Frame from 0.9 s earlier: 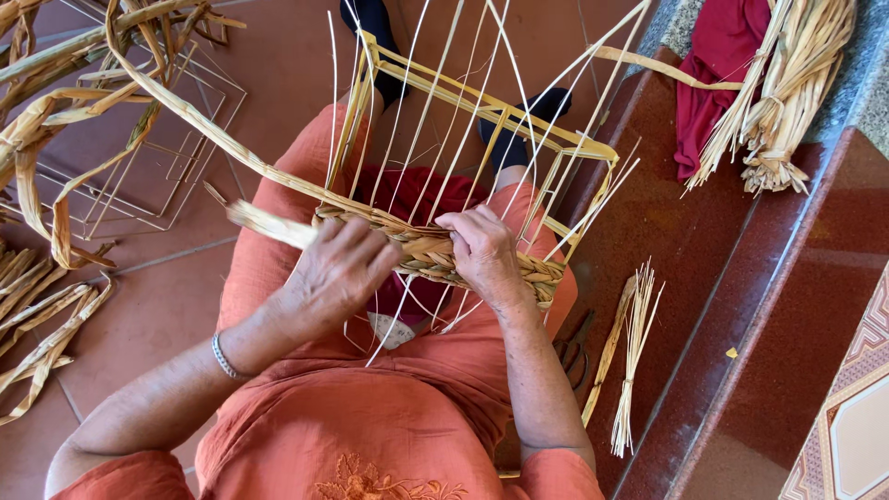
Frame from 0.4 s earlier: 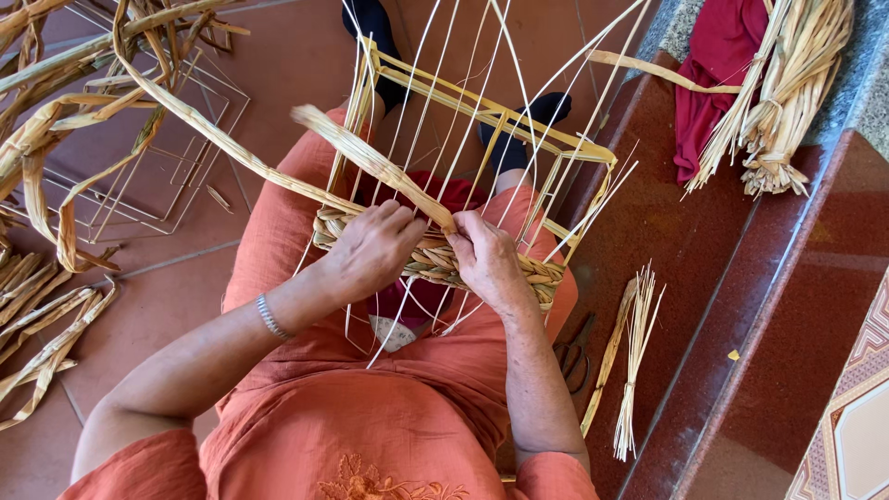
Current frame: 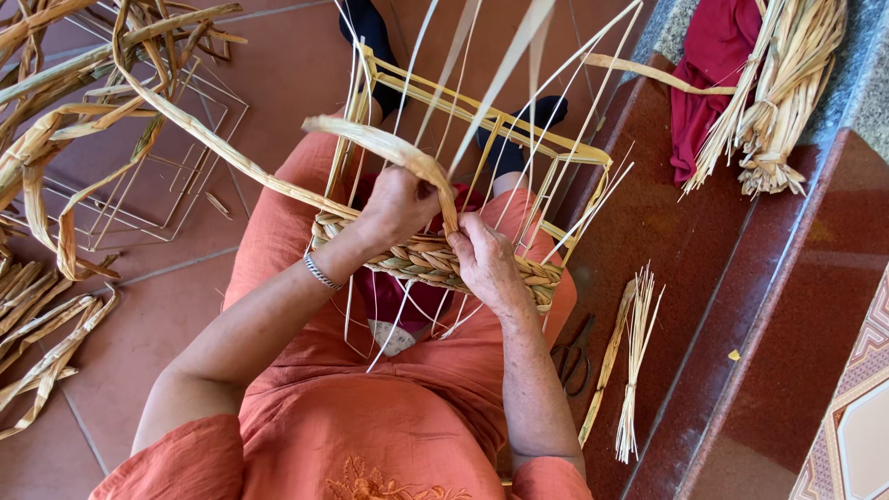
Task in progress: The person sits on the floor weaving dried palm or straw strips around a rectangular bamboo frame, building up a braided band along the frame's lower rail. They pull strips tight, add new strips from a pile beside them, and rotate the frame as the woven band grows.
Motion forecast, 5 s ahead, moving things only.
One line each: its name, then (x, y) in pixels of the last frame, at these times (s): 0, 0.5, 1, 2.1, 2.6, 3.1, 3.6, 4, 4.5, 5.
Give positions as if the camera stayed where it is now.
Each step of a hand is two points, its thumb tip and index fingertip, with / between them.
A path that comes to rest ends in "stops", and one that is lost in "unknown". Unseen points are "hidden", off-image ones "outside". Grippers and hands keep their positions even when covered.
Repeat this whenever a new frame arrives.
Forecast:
wide dried straw strip: (396, 147) (342, 191) (323, 198) (271, 220) (266, 217) (266, 218) (282, 224) (317, 219) stops
long thin pale straw strip: hidden hidden (550, 130) (537, 59) (534, 54) (538, 56) (536, 57) (538, 50) outside (543, 14)
left hand: (447, 186)/(438, 188) (404, 236)/(422, 234) (350, 220)/(350, 207) (352, 217)/(350, 207) (360, 191)/(359, 182) (381, 206)/(376, 195) (403, 174)/(397, 176) (368, 39)/(364, 48) (497, 95)/(497, 71) outside
right hand: (449, 234)/(455, 228) (435, 226)/(433, 222) (429, 225)/(434, 227) (418, 174)/(423, 179) (396, 178)/(403, 168) (410, 203)/(411, 203) (547, 175)/(545, 168) (491, 125)/(498, 116) (488, 122)/(482, 117) (490, 122)/(487, 125)

